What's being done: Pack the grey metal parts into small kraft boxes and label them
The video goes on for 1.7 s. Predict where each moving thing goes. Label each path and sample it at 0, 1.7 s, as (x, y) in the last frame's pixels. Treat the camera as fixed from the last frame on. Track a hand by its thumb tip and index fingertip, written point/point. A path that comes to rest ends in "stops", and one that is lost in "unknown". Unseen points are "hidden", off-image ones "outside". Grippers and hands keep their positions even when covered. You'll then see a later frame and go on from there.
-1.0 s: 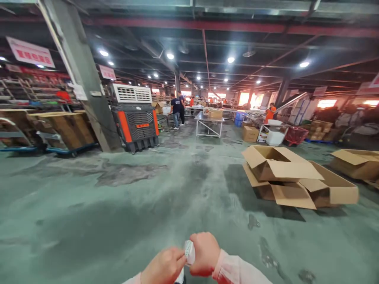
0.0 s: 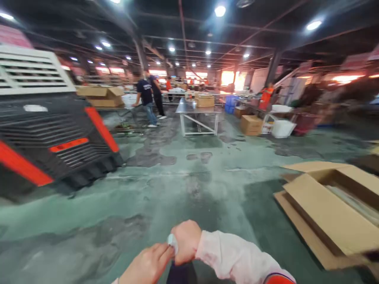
clear packing tape roll: (173, 244) (136, 109)
left hand: (161, 255)/(173, 254) (133, 108)/(132, 108)
right hand: (176, 257)/(177, 245) (133, 107)/(133, 111)

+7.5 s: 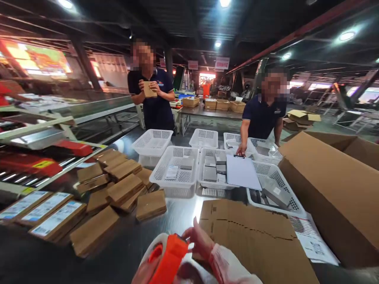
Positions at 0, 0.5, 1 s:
clear packing tape roll: hidden (174, 252) (183, 253)
right hand: (184, 223)/(175, 242) (190, 240)/(188, 238) (203, 249)/(203, 250)

